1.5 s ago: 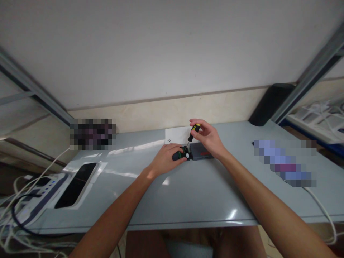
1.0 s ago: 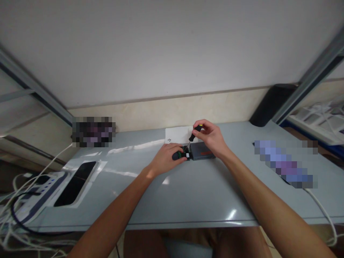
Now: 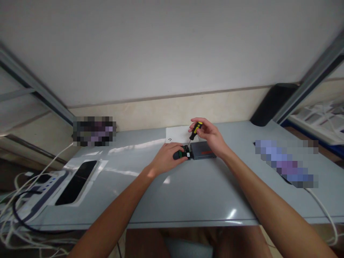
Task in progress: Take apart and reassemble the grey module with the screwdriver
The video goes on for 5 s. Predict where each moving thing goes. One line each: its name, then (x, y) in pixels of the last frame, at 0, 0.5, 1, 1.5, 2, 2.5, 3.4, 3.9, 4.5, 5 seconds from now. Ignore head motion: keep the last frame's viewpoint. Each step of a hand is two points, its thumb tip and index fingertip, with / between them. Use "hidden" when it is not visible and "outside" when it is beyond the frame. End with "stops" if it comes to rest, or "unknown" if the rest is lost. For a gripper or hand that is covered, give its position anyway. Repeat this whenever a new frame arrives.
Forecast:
right hand: (194, 129)/(192, 124) (194, 130)/(196, 127) (195, 129)/(196, 128) (193, 132)/(193, 127) (192, 132)/(190, 126) (194, 130)/(191, 124) (193, 129)/(194, 125) (191, 133)/(196, 126) (190, 132)/(193, 124) (187, 128)/(189, 126)

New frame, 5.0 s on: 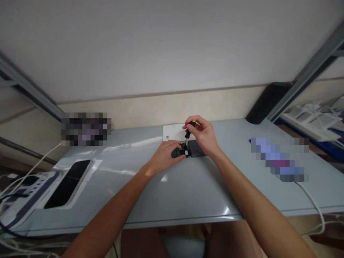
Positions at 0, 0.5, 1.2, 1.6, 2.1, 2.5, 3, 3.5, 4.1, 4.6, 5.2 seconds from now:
right hand: (186, 126)/(187, 124) (193, 120)/(191, 121) (198, 117)/(195, 123) (201, 115)/(195, 122) (198, 116)/(193, 122) (199, 116)/(196, 123) (199, 116)/(194, 118) (196, 120)/(192, 124) (196, 120)/(192, 126) (196, 120)/(196, 126) (197, 119)/(196, 126)

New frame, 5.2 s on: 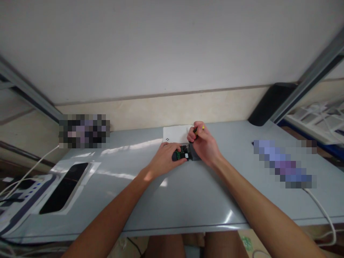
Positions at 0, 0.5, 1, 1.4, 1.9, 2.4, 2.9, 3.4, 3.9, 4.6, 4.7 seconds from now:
right hand: (198, 122)/(196, 129) (199, 121)/(194, 122) (196, 123)/(196, 128) (200, 117)/(193, 124) (198, 120)/(190, 126) (200, 118)/(196, 128) (204, 116)/(191, 126) (198, 121)/(196, 128) (200, 121)/(196, 122) (196, 125)/(189, 126) (192, 129)/(190, 131)

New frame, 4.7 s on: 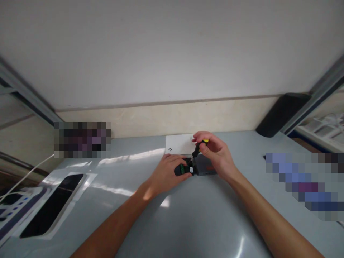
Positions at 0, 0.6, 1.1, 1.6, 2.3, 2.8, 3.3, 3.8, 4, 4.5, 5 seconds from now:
right hand: (200, 143)/(197, 143) (196, 144)/(199, 141) (198, 142)/(198, 137) (198, 146)/(196, 138) (196, 140)/(192, 136) (195, 142)/(193, 137) (195, 143)/(195, 140) (195, 144)/(194, 138) (195, 144)/(193, 137) (197, 143)/(197, 140) (198, 141)/(198, 138)

